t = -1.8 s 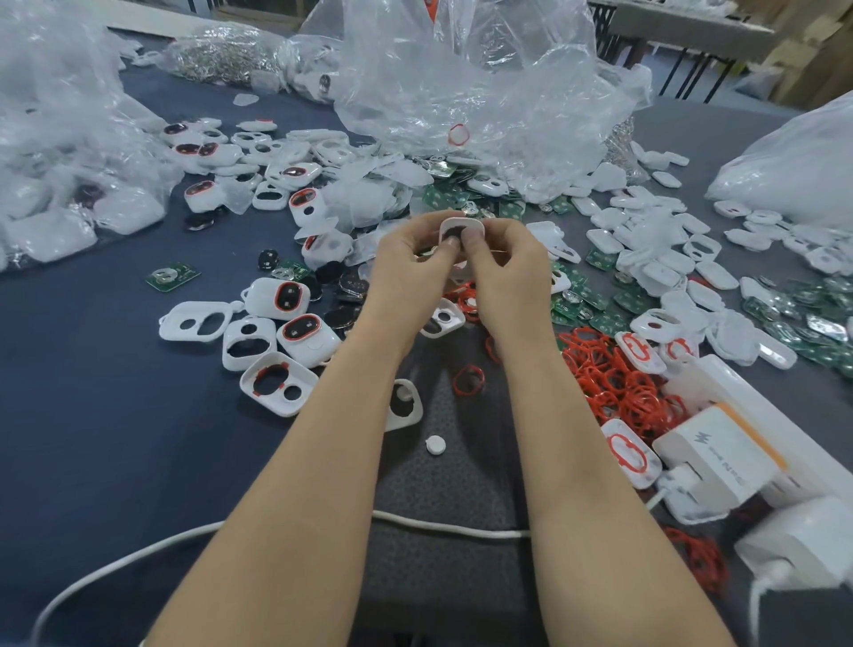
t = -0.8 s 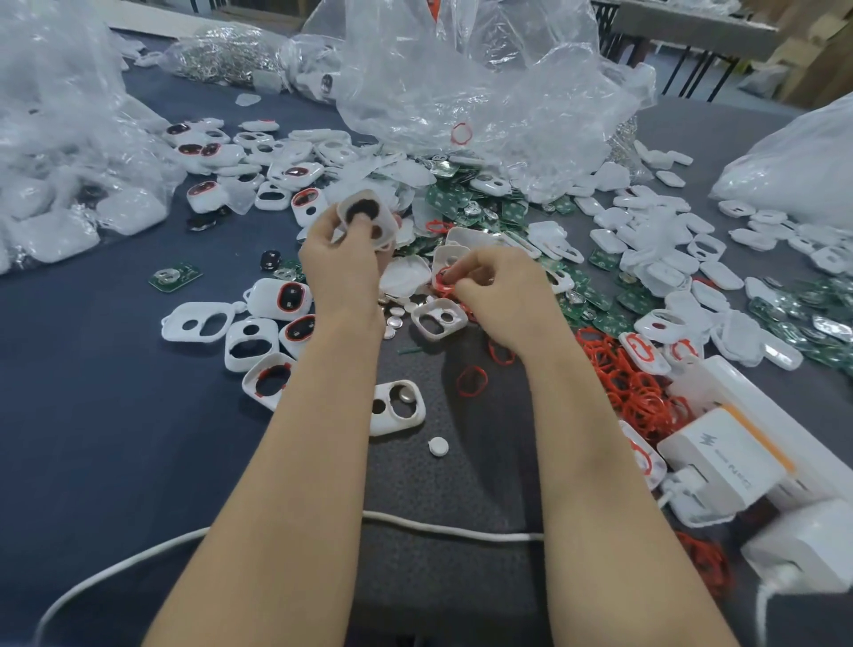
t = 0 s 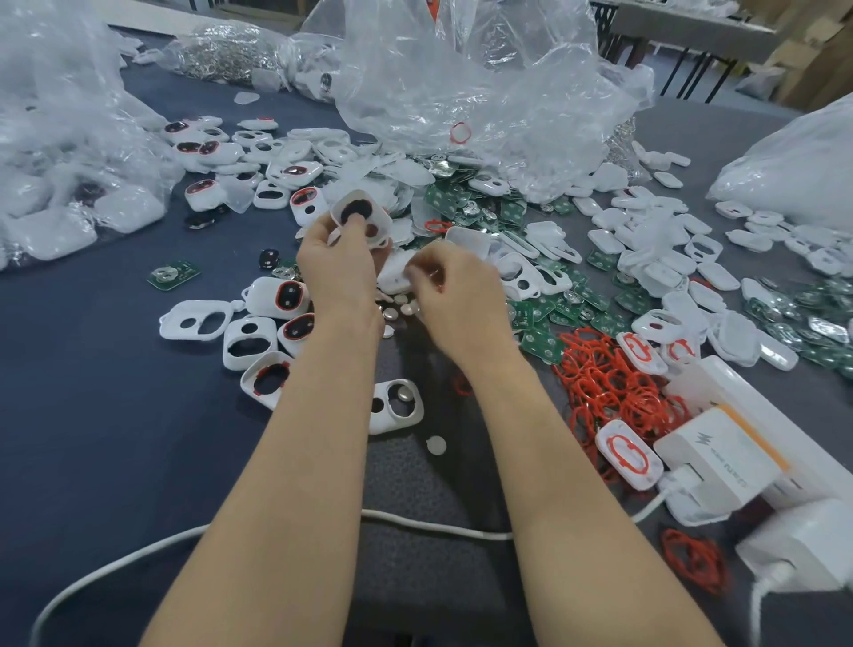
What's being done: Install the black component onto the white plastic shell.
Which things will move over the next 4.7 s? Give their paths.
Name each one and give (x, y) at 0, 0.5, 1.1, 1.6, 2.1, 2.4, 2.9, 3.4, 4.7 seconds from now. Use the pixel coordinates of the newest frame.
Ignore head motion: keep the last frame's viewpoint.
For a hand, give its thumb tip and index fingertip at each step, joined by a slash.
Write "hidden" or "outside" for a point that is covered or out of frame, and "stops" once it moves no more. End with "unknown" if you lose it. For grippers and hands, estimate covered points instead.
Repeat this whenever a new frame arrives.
white plastic shell: (360, 219) (414, 227) (437, 241) (445, 244) (435, 235) (439, 235) (455, 247) (439, 241) (407, 237)
black oval component: (356, 211) (410, 217) (436, 232) (442, 235) (432, 228) (437, 227) (454, 241) (436, 235) (403, 231)
left hand: (358, 216)/(358, 207) (406, 223)/(409, 212) (439, 235)/(442, 232) (444, 238)/(445, 235) (434, 230)/(432, 227) (441, 229)/(438, 226) (447, 249)/(462, 233) (441, 248)/(441, 230) (409, 252)/(398, 219)
right hand: (411, 266)/(408, 269) (448, 239)/(451, 227) (470, 241)/(464, 232) (468, 244)/(468, 239) (448, 246)/(446, 243) (451, 242)/(463, 236) (456, 261)/(471, 254) (459, 234)/(462, 238) (506, 257)/(496, 231)

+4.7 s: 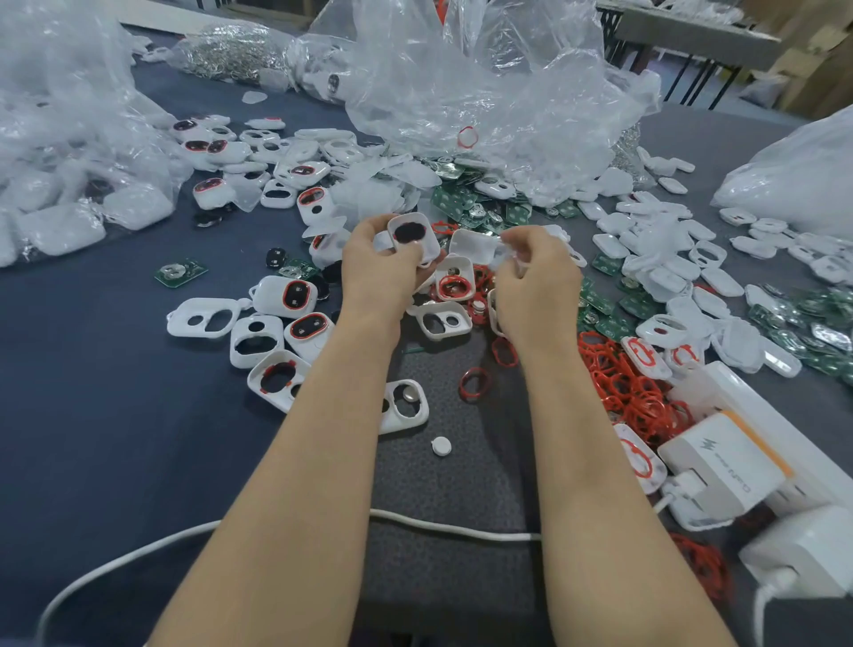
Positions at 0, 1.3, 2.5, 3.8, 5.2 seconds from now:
white plastic shell: (413, 239) (368, 220) (439, 241) (401, 233) (336, 213)
black oval component: (409, 232) (364, 215) hidden hidden hidden
translucent plastic insert: hidden (405, 279) (443, 236) (401, 231) (336, 211)
left hand: (415, 254)/(405, 221) (375, 227)/(357, 202) (424, 228)/(432, 225) (402, 233)/(390, 212) (332, 207)/(317, 199)
right hand: (512, 260)/(502, 233) (406, 288)/(396, 269) (451, 253)/(458, 249) (505, 230)/(502, 230) (375, 319)/(382, 285)

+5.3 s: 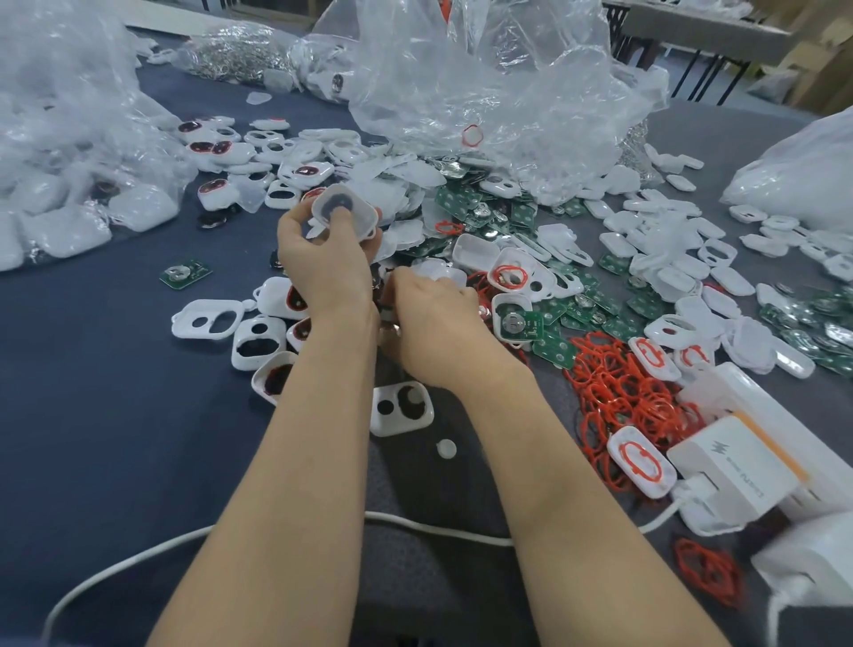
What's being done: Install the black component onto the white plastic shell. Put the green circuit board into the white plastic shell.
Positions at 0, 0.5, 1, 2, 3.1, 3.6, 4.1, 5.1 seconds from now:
white plastic shell: (344, 213) (442, 253) (461, 266) (464, 262) (466, 262) (466, 267) (453, 258) (447, 251)
translucent plastic insert: (344, 211) (442, 251) hidden hidden hidden hidden hidden hidden
green circuit board: hidden (501, 225) (460, 260) (460, 253) (465, 257) (466, 263) (453, 254) (446, 242)
left hand: (338, 211)/(325, 201) (419, 221)/(436, 233) (429, 224)/(459, 243) (470, 265)/(465, 243) (463, 257)/(475, 234) (462, 258)/(476, 242) (445, 252)/(459, 237) (441, 249)/(453, 228)
right hand: (379, 324)/(391, 289) (499, 225)/(507, 198) (473, 248)/(463, 237) (469, 247)/(470, 231) (475, 238)/(480, 244) (470, 248)/(482, 257) (478, 235)/(478, 234) (443, 258)/(451, 246)

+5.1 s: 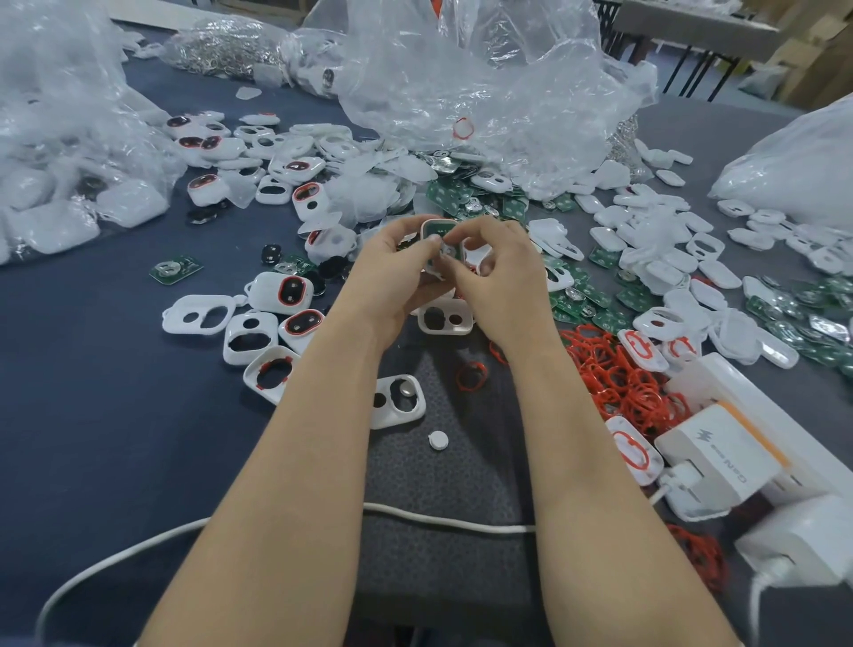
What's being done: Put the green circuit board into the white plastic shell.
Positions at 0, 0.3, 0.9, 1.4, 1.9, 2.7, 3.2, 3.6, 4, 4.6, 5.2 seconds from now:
white plastic shell: (440, 245) (437, 245) (436, 249) (440, 245) (448, 252) (452, 255) (420, 238) (425, 241) (440, 238) stops
green circuit board: (439, 236) (437, 241) (436, 245) (440, 239) (447, 244) (452, 248) (420, 235) (424, 237) (440, 234) (428, 230) (433, 230)
translucent white back cover: hidden hidden hidden hidden hidden hidden (547, 238) (526, 245) (486, 205) (460, 229) (456, 223)
left hand: (434, 243)/(446, 222) (434, 243)/(440, 223) (444, 249)/(438, 224) (446, 246)/(442, 221) (455, 254)/(456, 231) (454, 255)/(460, 233) (420, 236)/(411, 218) (427, 239)/(420, 217) (443, 240)/(441, 214) stops
right hand: (436, 253)/(443, 240) (471, 241)/(453, 227) (488, 244)/(469, 232) (476, 235)/(467, 232) (461, 234)/(459, 234) (470, 235)/(463, 231) (553, 258)/(549, 236) (542, 252)/(532, 237) (502, 219)/(496, 209) (481, 234)/(472, 217) (444, 233)/(452, 230)

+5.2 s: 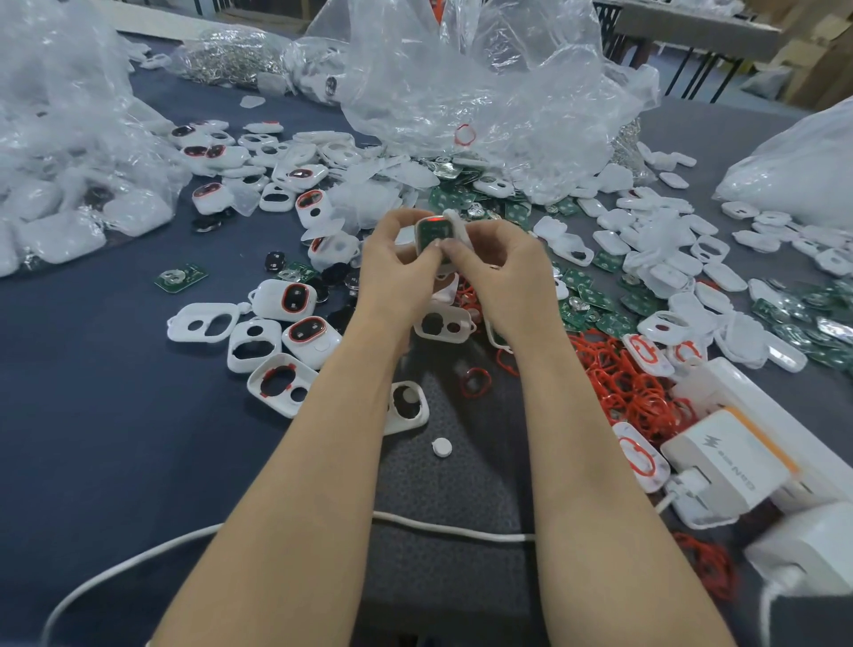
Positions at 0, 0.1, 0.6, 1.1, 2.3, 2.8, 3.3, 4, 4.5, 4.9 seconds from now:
translucent white back cover: (457, 228) (466, 229) (495, 243) (497, 246) (466, 258) (467, 259) (466, 259) (465, 266) (478, 279) (475, 277)
left hand: (441, 243)/(439, 219) (442, 244)/(439, 221) (422, 232)/(432, 226) (434, 243)/(427, 220) (418, 241)/(430, 221) (422, 243)/(431, 222) (426, 243)/(428, 220) (414, 233)/(424, 218) (425, 237)/(413, 221) (432, 246)/(417, 221)
right hand: (445, 238)/(453, 235) (463, 228)/(462, 236) (508, 251)/(492, 228) (499, 254)/(511, 216) (436, 250)/(440, 240) (440, 249)/(440, 235) (450, 251)/(438, 237) (434, 246)/(436, 234) (522, 241)/(500, 215) (479, 264)/(482, 258)

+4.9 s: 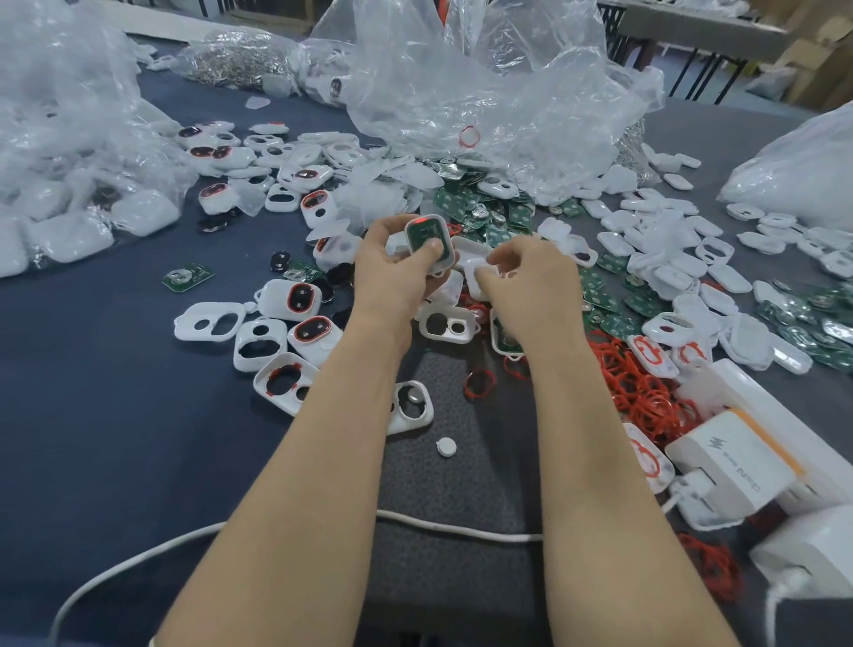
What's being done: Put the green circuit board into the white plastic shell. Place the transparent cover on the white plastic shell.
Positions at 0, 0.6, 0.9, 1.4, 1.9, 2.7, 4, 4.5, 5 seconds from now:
translucent white back cover: (480, 279) (476, 279) (483, 256) (475, 240) (474, 241) (469, 228) (459, 229) (440, 235) (441, 236)
left hand: (437, 247)/(422, 223) (438, 241)/(424, 218) (438, 240)/(423, 220) (412, 221)/(413, 211) (414, 224)/(413, 212) (388, 223)/(415, 220) (430, 234)/(415, 217) (396, 223)/(427, 217) (413, 220)/(424, 222)
right hand: (483, 266)/(486, 259) (460, 278)/(507, 265) (470, 259)/(506, 243) (462, 247)/(492, 224) (460, 248)/(488, 224) (452, 234)/(481, 215) (442, 236)/(472, 218) (420, 243)/(453, 218) (424, 238)/(453, 216)

